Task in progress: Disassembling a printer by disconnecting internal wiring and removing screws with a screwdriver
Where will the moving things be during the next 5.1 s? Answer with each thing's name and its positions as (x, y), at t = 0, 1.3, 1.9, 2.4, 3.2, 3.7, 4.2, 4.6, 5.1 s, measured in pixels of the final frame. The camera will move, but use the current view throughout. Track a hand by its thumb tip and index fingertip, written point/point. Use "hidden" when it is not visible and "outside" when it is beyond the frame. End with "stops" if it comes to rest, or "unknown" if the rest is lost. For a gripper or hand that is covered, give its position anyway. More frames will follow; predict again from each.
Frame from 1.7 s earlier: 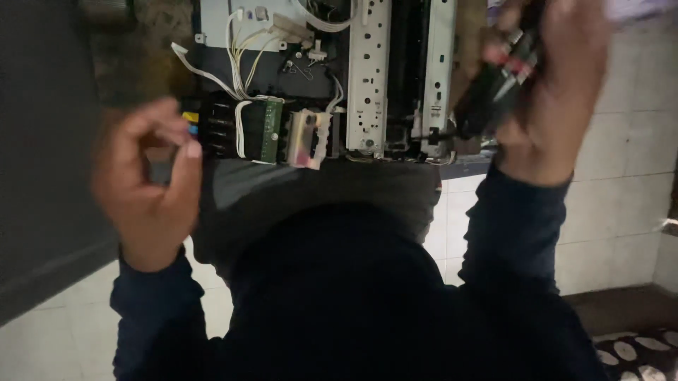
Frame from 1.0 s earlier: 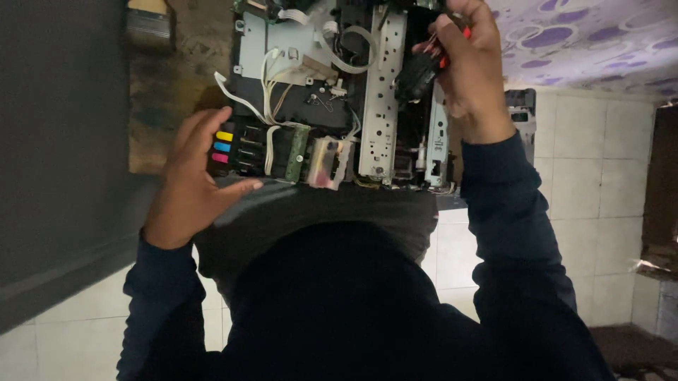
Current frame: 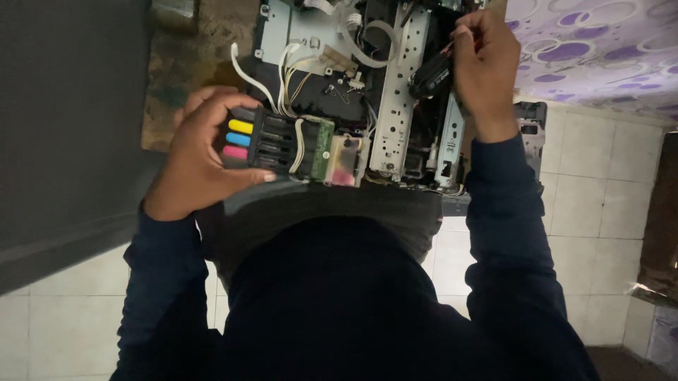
black and red multi-bit screwdriver: (443, 61) (442, 49) (442, 49) (442, 49) (442, 49) (443, 49) (511, 48) (546, 57) (519, 59)
black ink cartridge assembly with white dampers: (295, 147) (306, 121) (313, 136) (309, 142) (324, 139) (327, 142) (332, 142) (327, 146) (328, 139)
left hand: (272, 178)/(253, 109) (254, 93)/(260, 83) (275, 122)/(263, 102) (301, 198)/(242, 118) (326, 179)/(321, 107) (347, 177)/(315, 107) (357, 173)/(320, 108) (347, 174)/(317, 110) (345, 173)/(310, 107)
right hand: (466, 28)/(457, 33) (394, 140)/(427, 100) (316, 175)/(379, 108) (323, 172)/(358, 106) (419, 72)/(480, 27) (422, 62)/(468, 19) (535, 52)/(538, 16) (585, 75)/(535, 36) (520, 95)/(498, 28)

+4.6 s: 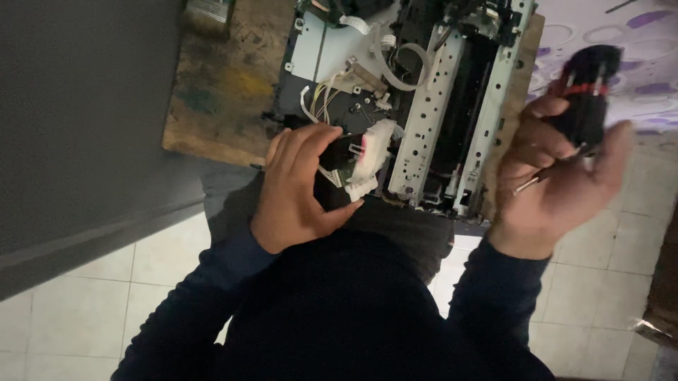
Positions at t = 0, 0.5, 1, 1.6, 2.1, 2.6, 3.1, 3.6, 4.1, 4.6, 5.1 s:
black and red multi-bit screwdriver: (584, 102) (558, 106) (472, 113) (571, 108) (489, 135) (486, 135) (482, 138) (469, 154) (466, 156) (464, 160) (473, 155)
left hand: (363, 198)/(340, 130) (362, 196)/(333, 125) (361, 192)/(333, 121) (360, 190)/(332, 122) (360, 194)/(329, 121) (358, 192)/(327, 122) (356, 191)/(326, 122) (356, 188)/(327, 120) (354, 190)/(326, 121) (357, 196)/(328, 122) (350, 184)/(329, 119)
right hand: (625, 128)/(575, 79) (557, 147)/(540, 72) (463, 146)/(444, 78) (528, 150)/(560, 56) (419, 164)/(476, 112) (418, 165)/(475, 114) (414, 168)/(470, 119) (439, 180)/(511, 95) (467, 185)/(510, 114) (540, 186)/(498, 114) (565, 163)/(522, 106)

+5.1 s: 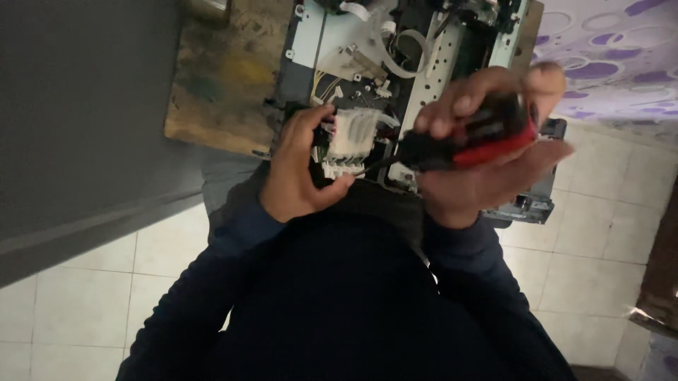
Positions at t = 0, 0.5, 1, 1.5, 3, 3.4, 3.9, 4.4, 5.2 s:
black and red multi-bit screwdriver: (471, 138) (459, 131) (461, 132) (449, 128) (461, 115) (453, 118) (442, 106) (453, 102) (460, 88)
right hand: (558, 141)/(518, 88) (564, 122)/(503, 68) (540, 121)/(511, 40) (540, 143)/(473, 64) (555, 125)/(494, 56) (540, 105)/(476, 22) (511, 107)/(461, 41) (528, 114)/(468, 38) (557, 91)/(476, 34)

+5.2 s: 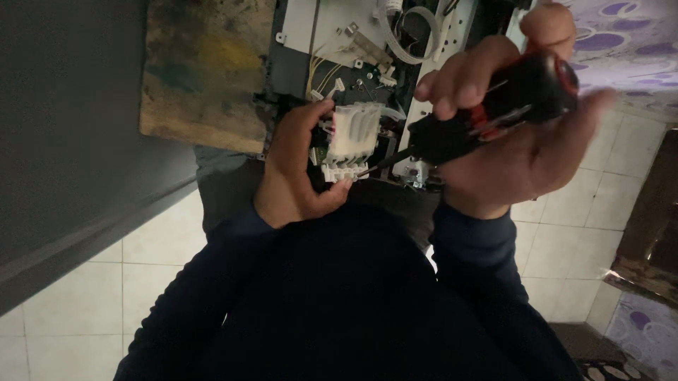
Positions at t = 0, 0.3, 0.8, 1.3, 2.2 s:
black and red multi-bit screwdriver: (493, 109) (490, 108) (488, 114) (478, 102) (491, 109)
right hand: (611, 123)/(515, 46) (603, 108)/(527, 40) (602, 132)/(530, 53) (559, 117)/(496, 55) (597, 134)/(542, 43)

